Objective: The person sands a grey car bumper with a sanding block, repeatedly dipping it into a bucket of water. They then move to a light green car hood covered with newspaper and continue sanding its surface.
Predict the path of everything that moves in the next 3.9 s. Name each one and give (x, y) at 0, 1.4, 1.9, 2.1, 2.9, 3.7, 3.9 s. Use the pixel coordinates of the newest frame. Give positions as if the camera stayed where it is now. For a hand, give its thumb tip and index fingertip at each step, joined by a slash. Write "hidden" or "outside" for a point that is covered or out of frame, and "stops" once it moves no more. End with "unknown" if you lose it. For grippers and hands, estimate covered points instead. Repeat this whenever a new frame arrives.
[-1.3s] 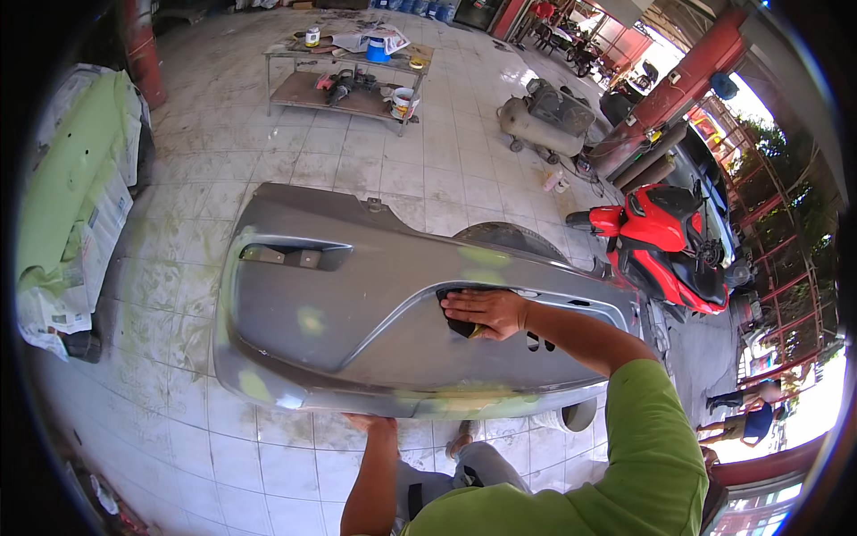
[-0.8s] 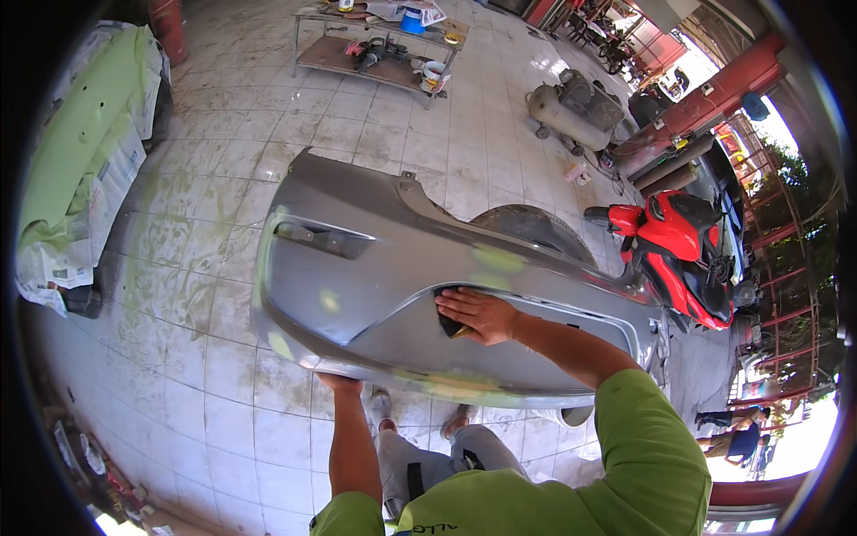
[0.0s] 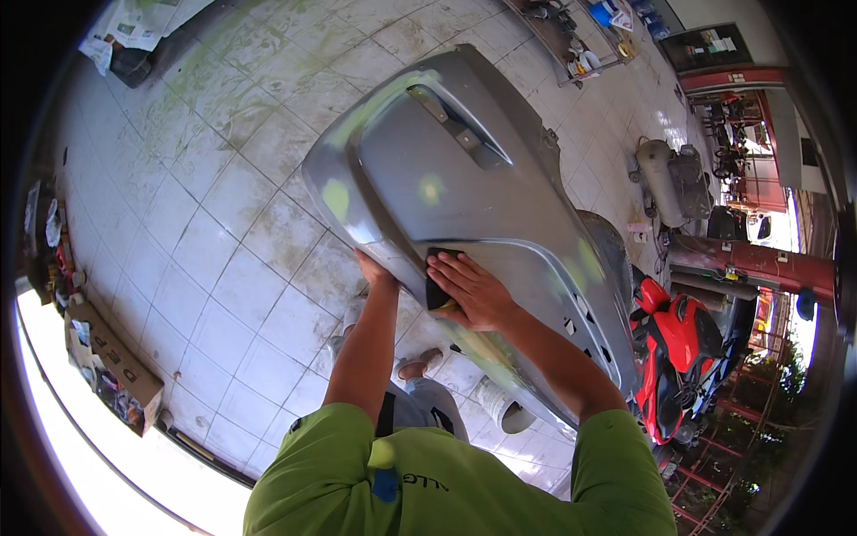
black sanding block: (441, 279) (445, 268) (430, 264) (533, 273) (500, 260) (505, 266) (510, 355)
left hand: (350, 244)/(370, 234) (359, 247)/(379, 239) (358, 250)/(381, 246) (364, 247)/(386, 240) (355, 237)/(367, 228) (373, 227)/(385, 230) (358, 228)/(360, 238)
right hand: (441, 316)/(432, 269) (444, 298)/(439, 250) (431, 298)/(421, 254) (521, 296)/(520, 257) (485, 278)/(494, 250) (510, 273)/(499, 261) (524, 368)/(510, 352)

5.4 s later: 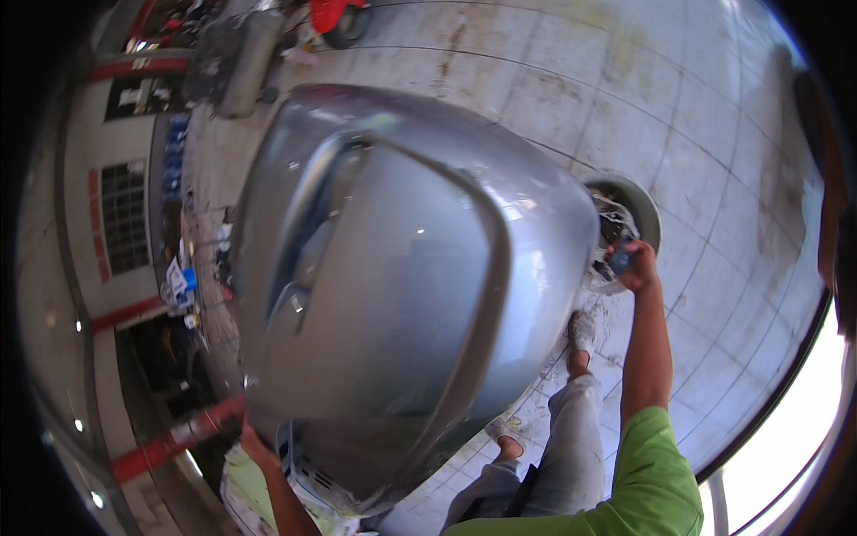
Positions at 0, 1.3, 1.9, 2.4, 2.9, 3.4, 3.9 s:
black sanding block: (620, 256) (284, 445) (275, 450) (271, 446) (275, 415) (285, 392) (300, 378)
left hand: (244, 428)/(251, 408) (305, 478)/(269, 472) (278, 457)/(273, 434) (258, 424)/(273, 413) (257, 426)/(270, 420) stops
right hand: (629, 245)/(617, 240) (282, 456)/(285, 438) (286, 461)/(267, 443) (282, 466)/(263, 443) (278, 438)/(265, 406) (278, 411)/(282, 379) (293, 396)/(295, 362)

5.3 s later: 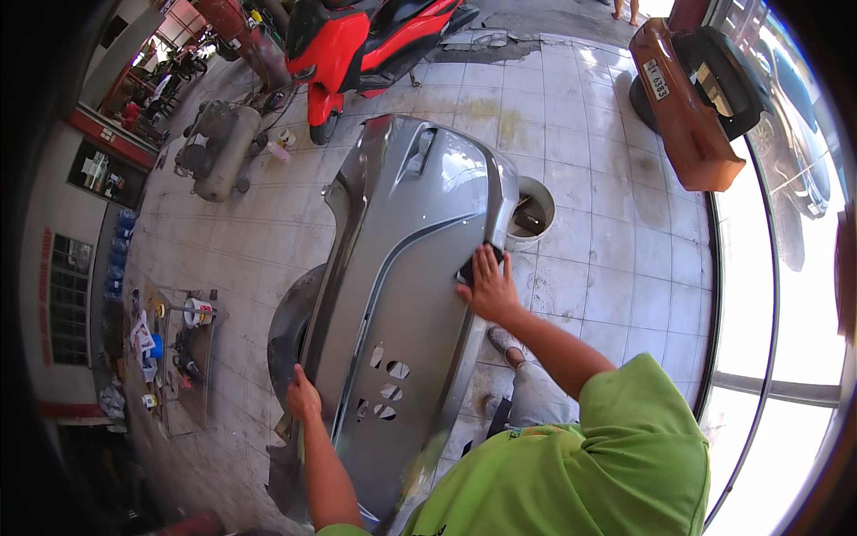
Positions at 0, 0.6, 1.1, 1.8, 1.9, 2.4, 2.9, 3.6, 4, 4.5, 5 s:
black sanding block: (479, 265) (477, 294) (466, 361) (486, 233) (496, 217) (485, 241) (507, 193) (494, 207) (485, 218) (490, 209) (485, 210)
left hand: (297, 364)/(301, 377) (302, 357)/(308, 370) (301, 362)/(310, 376) (282, 366)/(285, 372) (284, 359)/(287, 366) (269, 371)/(276, 373) (268, 379)/(277, 381) (271, 386)/(279, 386) (264, 389)/(275, 389) (268, 381)/(278, 383) (265, 380)/(276, 382)
right hand: (457, 286)/(477, 253) (457, 314)/(478, 279) (446, 381)/(463, 342) (480, 244)/(501, 238) (492, 221)/(510, 221) (479, 237)/(499, 231) (495, 201)/(509, 192) (495, 208)/(500, 198) (487, 213)/(493, 209) (498, 201)/(492, 207) (497, 203)/(489, 212)

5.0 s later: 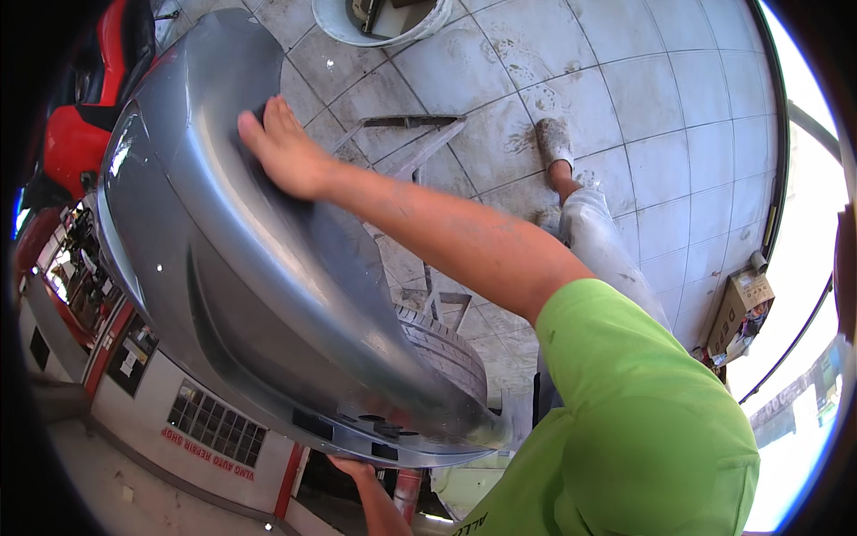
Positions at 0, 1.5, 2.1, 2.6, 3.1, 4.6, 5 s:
black sanding block: (261, 125) (467, 414) (437, 381) (450, 84) hidden hidden (568, 192)
left hand: (321, 446)/(330, 426) (312, 422)/(318, 405) (309, 420)/(318, 405) (320, 442)/(331, 430) (329, 468)/(326, 465) unknown
right hand: (247, 115)/(285, 96) (452, 424)/(460, 400) (438, 402)/(434, 378) (483, 27)/(436, 46) (404, 29)/(424, 26) (568, 135)/(568, 127) (571, 180)/(558, 181)

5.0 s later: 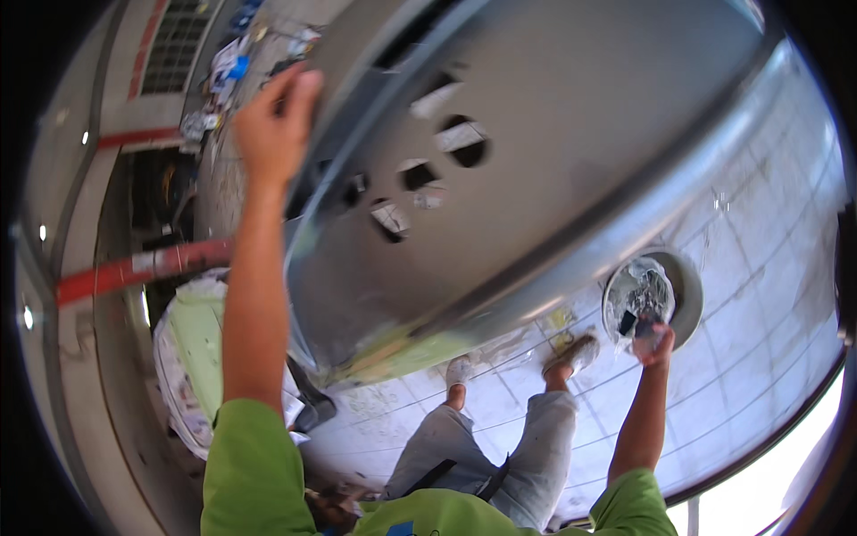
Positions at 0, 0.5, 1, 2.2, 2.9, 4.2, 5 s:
black sanding block: (640, 326) (325, 283) (268, 293) (280, 264) (276, 281) (326, 319) (328, 313)
left hand: (302, 88)/(292, 81) (333, 227)/(296, 187) (313, 322)/(325, 315) (337, 317)/(356, 312) (338, 321)/(356, 319) (335, 335)/(346, 318) (342, 327)/(341, 315)
right hand: (655, 324)/(645, 313) (314, 295)/(320, 247) (272, 301)/(259, 276) (271, 268)/(276, 246) (275, 289)/(272, 263) (330, 335)/(331, 319) (337, 333)/(334, 315)

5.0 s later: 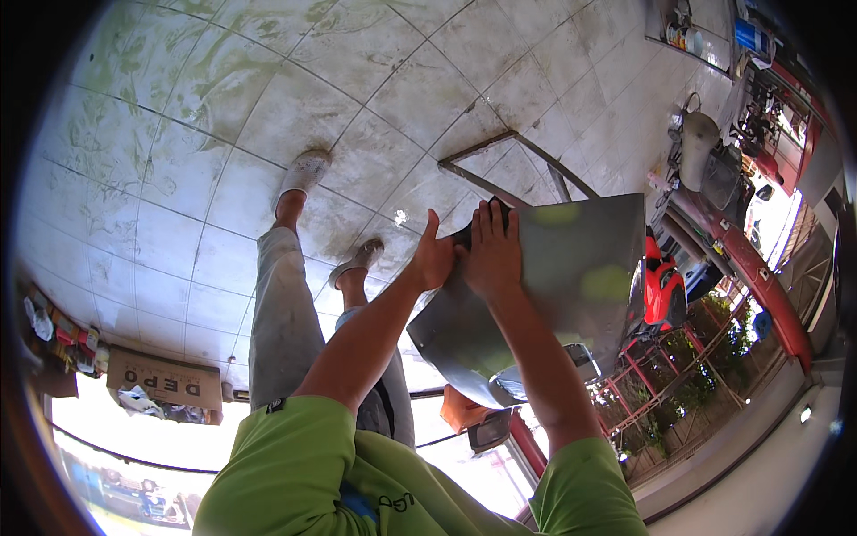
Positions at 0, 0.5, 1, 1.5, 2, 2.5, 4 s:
black sanding block: (490, 222) (467, 266) (427, 345) (454, 309) (616, 289) (555, 252) (598, 379)
left hand: (436, 204)/(481, 234) (473, 210)/(479, 228) (475, 232)/(473, 231) (466, 252)/(462, 236) (461, 256)/(451, 238) (444, 260)/(437, 248) (443, 226)/(445, 223)
right hand: (460, 247)/(476, 213) (453, 292)/(461, 258) (422, 363)/(424, 333) (437, 330)/(457, 299) (598, 291)/(629, 274) (521, 277)/(541, 244) (591, 368)/(603, 369)

